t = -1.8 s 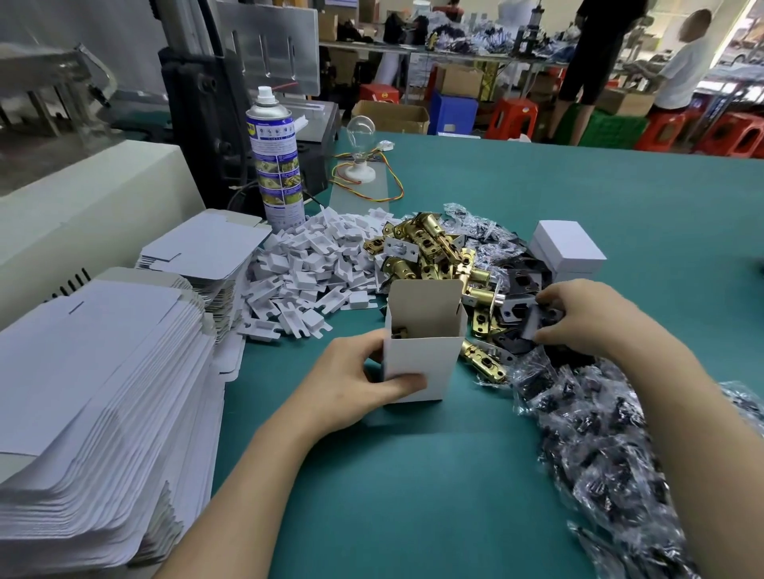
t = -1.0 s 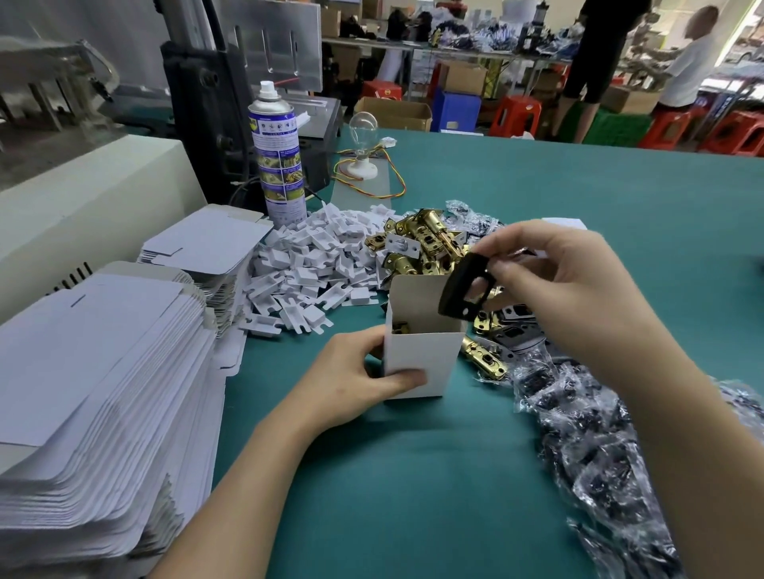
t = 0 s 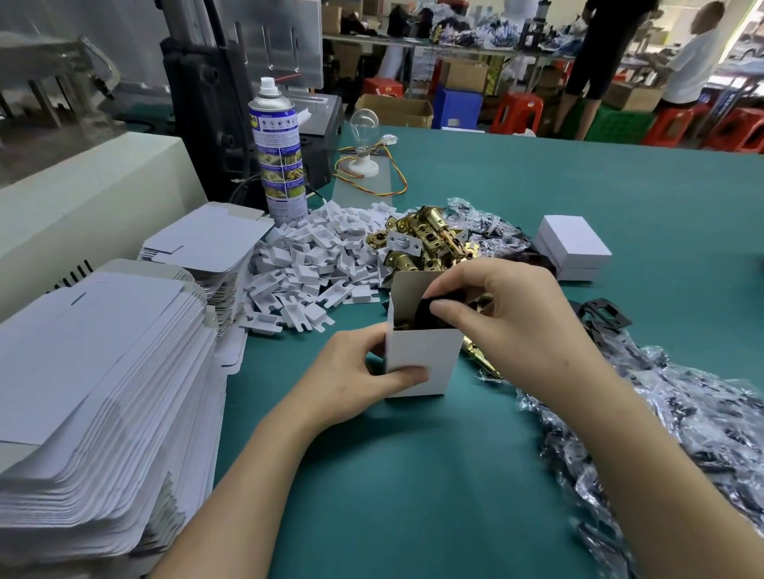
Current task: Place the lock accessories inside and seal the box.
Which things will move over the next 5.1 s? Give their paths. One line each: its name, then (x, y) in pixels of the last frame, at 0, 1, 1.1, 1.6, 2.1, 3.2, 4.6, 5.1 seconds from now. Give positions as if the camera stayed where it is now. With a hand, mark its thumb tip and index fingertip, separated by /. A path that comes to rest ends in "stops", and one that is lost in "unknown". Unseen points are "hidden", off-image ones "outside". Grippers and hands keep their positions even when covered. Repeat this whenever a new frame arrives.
small bag of screws: hidden (533, 371) (529, 368) (516, 278) (429, 312) hidden hidden hidden
left hand: (424, 369)/(423, 342) (424, 374)/(423, 346) (422, 374)/(421, 349) (422, 372)/(425, 343) (424, 372)/(426, 342) (401, 314)/(407, 309) (412, 319)/(419, 293) (414, 313)/(418, 306)
right hand: (435, 303)/(424, 299) (518, 370)/(514, 347) (531, 359)/(519, 344) (526, 281)/(531, 275) (437, 293)/(424, 289) (452, 309)/(441, 325) (443, 305)/(432, 298) (444, 306)/(434, 300)

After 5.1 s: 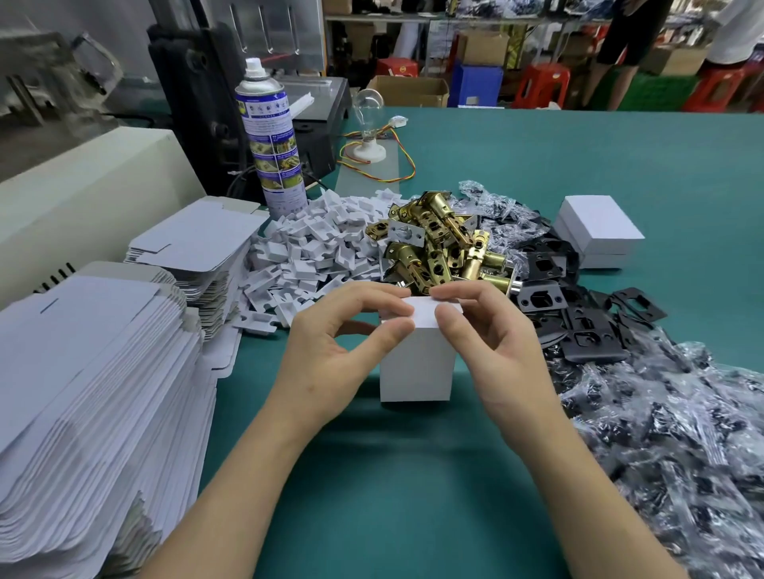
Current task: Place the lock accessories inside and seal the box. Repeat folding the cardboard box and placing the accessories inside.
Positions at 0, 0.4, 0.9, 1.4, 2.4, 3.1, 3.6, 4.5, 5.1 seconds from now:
white cardboard box: (417, 352) (416, 355) (417, 357) (418, 355) (416, 360) (417, 358) (414, 339) (598, 173) (602, 203)
left hand: (405, 315)/(410, 307) (404, 310)/(416, 298) (398, 318)/(409, 301) (391, 315)/(410, 304) (413, 337)/(407, 316) (406, 335)/(402, 317) (397, 320)/(398, 284) (361, 285)/(377, 262) (372, 292)/(394, 292)
right hand: (440, 306)/(430, 299) (438, 305)/(425, 303) (436, 315)/(429, 302) (447, 314)/(439, 306) (426, 333)/(432, 329) (423, 329)/(415, 317) (419, 336)/(433, 281) (581, 193)/(640, 158) (590, 227)/(638, 200)

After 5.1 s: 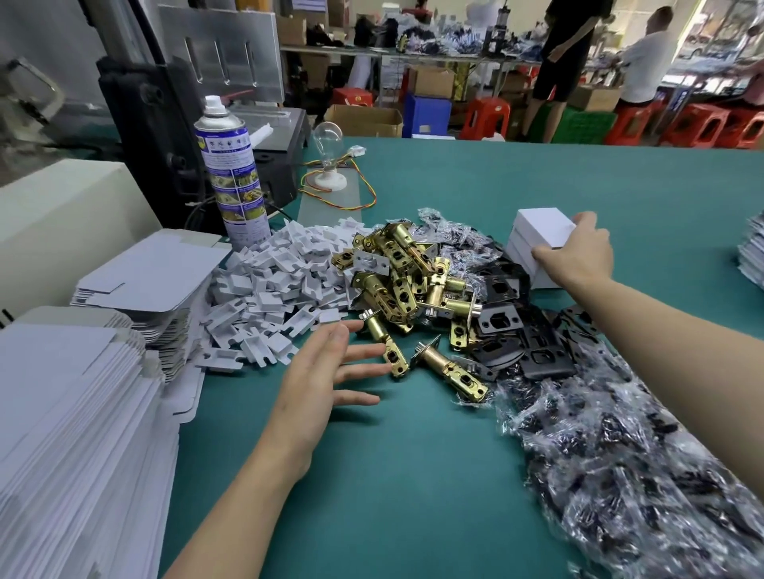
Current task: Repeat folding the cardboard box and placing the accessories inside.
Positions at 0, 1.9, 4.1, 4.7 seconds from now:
white folding carton: (153, 270) hidden (364, 422) (366, 354)

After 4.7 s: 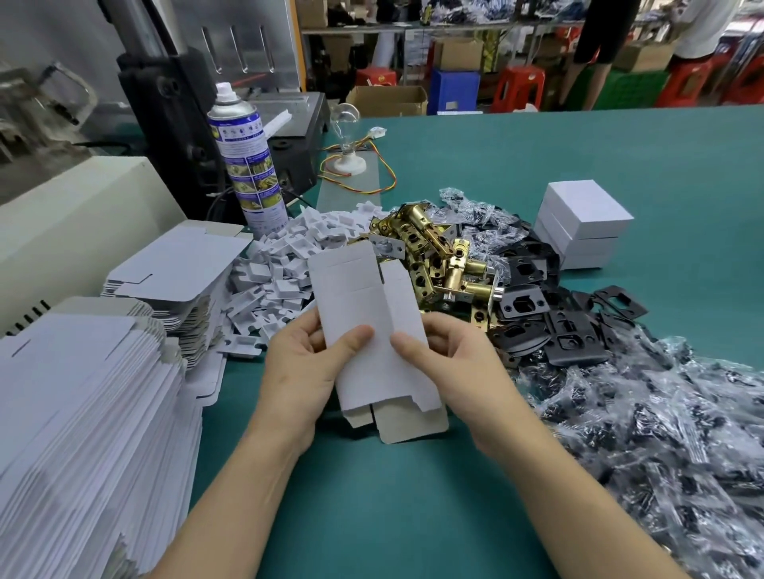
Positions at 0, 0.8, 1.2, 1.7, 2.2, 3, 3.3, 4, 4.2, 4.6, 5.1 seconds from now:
white folding carton: (376, 340) (398, 329) (405, 315) (412, 347) (404, 339) (417, 379) (415, 399) (384, 407) (386, 406) (392, 406) (392, 420)
left hand: (371, 325)/(355, 298) (366, 315)/(383, 311) (381, 320)/(395, 323) (377, 320)/(409, 333) (383, 334)/(346, 259) (394, 347)/(385, 295) (381, 330)/(384, 309) (374, 331)/(389, 317) (375, 329)/(387, 319) (380, 331)/(378, 291) (386, 338)/(395, 310)
right hand: (394, 331)/(394, 321) (422, 308)/(418, 324) (461, 284)/(405, 293) (419, 312)/(431, 285) (419, 310)/(428, 258) (428, 306)/(427, 303) (423, 306)/(423, 321) (433, 307)/(423, 292) (438, 297)/(410, 298) (425, 304)/(416, 310) (421, 302)/(399, 324)

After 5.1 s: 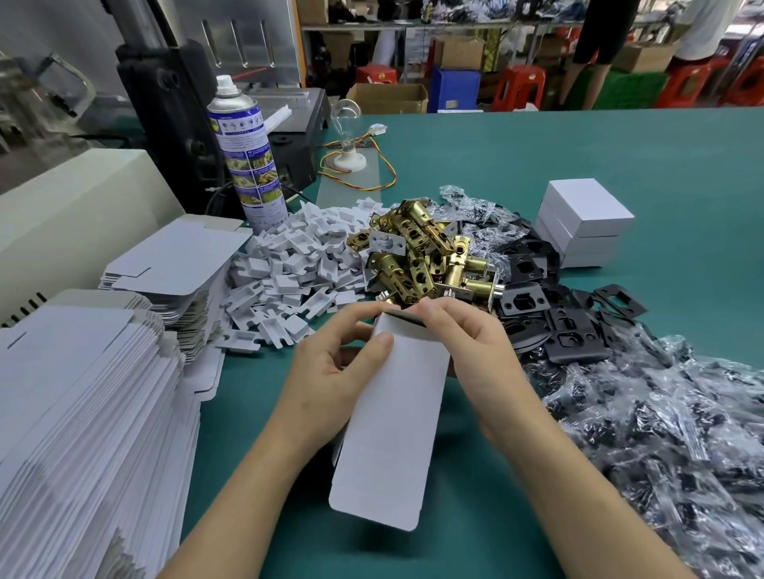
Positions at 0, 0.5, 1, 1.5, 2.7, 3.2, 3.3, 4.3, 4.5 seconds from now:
white folding carton: (392, 415) (389, 415) (386, 413) (386, 409) (383, 400) (343, 373) (340, 369) (391, 356) (401, 357)
left hand: (386, 334)/(396, 305) (390, 340)/(387, 311) (389, 336)/(390, 301) (385, 333)/(391, 301) (366, 317)/(370, 314) (331, 310)/(349, 311) (348, 313)/(360, 317) (396, 382)/(398, 325) (417, 401)/(417, 352)
right hand: (422, 298)/(400, 320) (421, 308)/(405, 310) (419, 318)/(401, 318) (417, 319)/(394, 313) (414, 324)/(405, 311) (390, 373)/(368, 336) (382, 364)/(372, 329) (455, 383)/(476, 348) (463, 383)/(474, 343)

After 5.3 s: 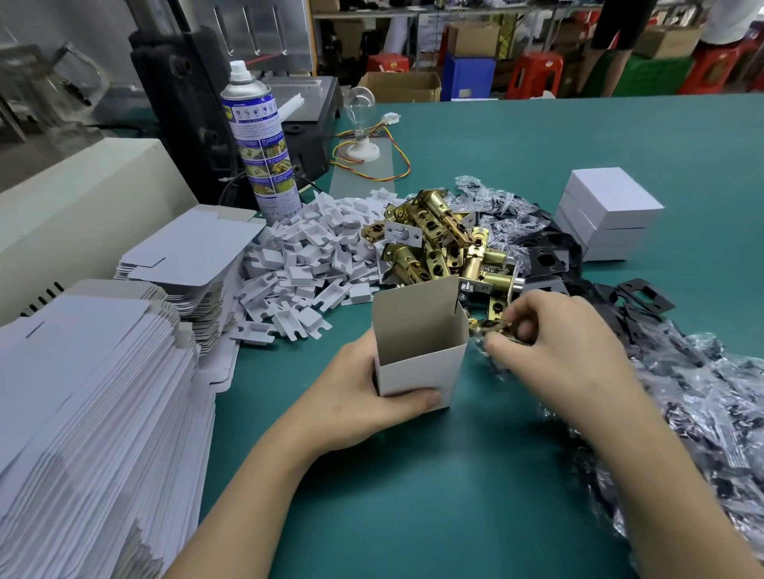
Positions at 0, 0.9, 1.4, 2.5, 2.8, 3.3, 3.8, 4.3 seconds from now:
white folding carton: (420, 350) (423, 350) (420, 342) (422, 373) (416, 375) (420, 371) (416, 369) (403, 374)
brass door latch: (492, 328) (450, 302) (425, 321) (393, 380) (386, 386) (388, 384) hidden hidden
small white plastic piece: hidden hidden hidden hidden hidden hidden (466, 226) (410, 352)
left hand: (433, 393)/(428, 342) (443, 391)/(443, 350) (441, 383)/(448, 336) (438, 412)/(444, 377) (429, 424)/(439, 365) (433, 423)/(436, 384) (445, 410)/(455, 346) (450, 398)/(456, 352)
right hand: (487, 337)/(503, 333) (514, 263)/(510, 267) (409, 324)/(434, 323) (425, 292)/(403, 300) (343, 273)/(326, 270) (316, 282)/(331, 278) (471, 200)/(460, 202) (403, 344)/(421, 357)

